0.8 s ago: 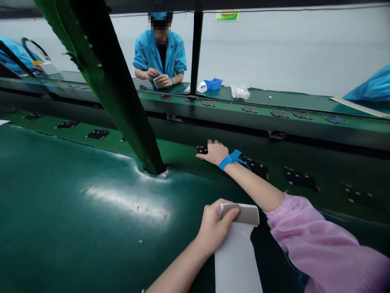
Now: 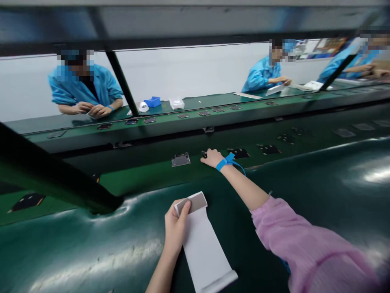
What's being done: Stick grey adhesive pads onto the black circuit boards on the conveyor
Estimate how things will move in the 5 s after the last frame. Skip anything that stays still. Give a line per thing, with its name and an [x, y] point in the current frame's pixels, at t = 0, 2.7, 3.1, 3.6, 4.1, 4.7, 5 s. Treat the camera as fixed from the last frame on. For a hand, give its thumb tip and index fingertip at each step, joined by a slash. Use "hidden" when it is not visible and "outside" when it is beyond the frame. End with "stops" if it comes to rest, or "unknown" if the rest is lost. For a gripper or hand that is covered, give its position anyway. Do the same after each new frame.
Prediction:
white backing sheet with grey adhesive pads: [204, 243] [205, 217] [219, 250] [214, 263] [215, 261] [216, 259] [218, 262]
black circuit board: [207, 155] [264, 152] stops
left hand: [189, 202]/[189, 204] [194, 197]/[186, 203] [200, 207]/[196, 207] [200, 210]/[202, 209] [194, 209]/[198, 205] [198, 209]/[199, 210] [198, 215]/[196, 218]
right hand: [202, 158]/[207, 153] [283, 141]/[273, 142] [208, 200]/[200, 199] [200, 206]/[201, 211] [202, 203]/[203, 208] stops

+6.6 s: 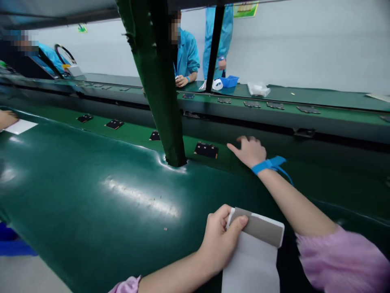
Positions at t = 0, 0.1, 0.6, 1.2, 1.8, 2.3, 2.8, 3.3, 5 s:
white backing sheet with grey adhesive pads: [254, 256] [253, 258] [251, 265] [245, 265] [250, 278] [237, 253] [233, 231] [234, 238] [242, 257]
black circuit board: [249, 153] [251, 154] [285, 168] [326, 179] stops
black circuit board: [206, 150] [206, 150] [206, 150] [230, 145] [281, 165] stops
black circuit board: [155, 136] [155, 136] [155, 136] [155, 136] [155, 136] [155, 136] [155, 136] [195, 144] [317, 173]
left hand: [245, 215]/[238, 227] [246, 216]/[237, 227] [245, 214]/[237, 225] [229, 203]/[222, 214] [237, 205]/[228, 215] [223, 194]/[219, 204] [225, 195]/[222, 208] [226, 195]/[223, 208] [232, 207]/[219, 214]
right hand: [228, 146]/[236, 144] [238, 153]/[251, 151] [298, 161]/[304, 160] [225, 147]/[236, 138] [249, 200]/[246, 202] [219, 157]/[219, 161] [201, 139]/[201, 143] [202, 139]/[208, 134] unknown

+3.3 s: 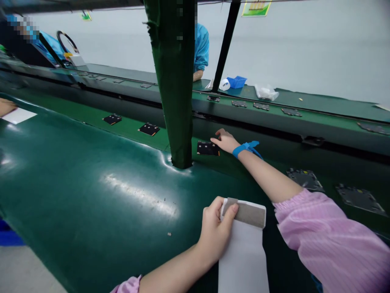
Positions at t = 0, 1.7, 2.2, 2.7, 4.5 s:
white backing sheet with grey adhesive pads: [244, 251] [250, 269] [256, 281] outside [247, 260]
black circuit board: [208, 149] [339, 188] stops
black circuit board: [149, 129] [149, 129] [149, 129] [149, 129] [204, 145]
left hand: [235, 203]/[231, 216] [242, 217]/[226, 222] [252, 223]/[235, 226] [253, 226]/[239, 232] [232, 202]/[228, 212]

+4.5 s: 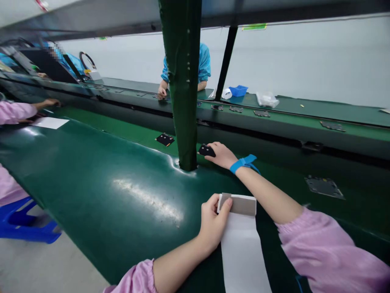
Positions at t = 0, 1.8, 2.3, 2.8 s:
black circuit board: [165, 139] hidden hidden [206, 151]

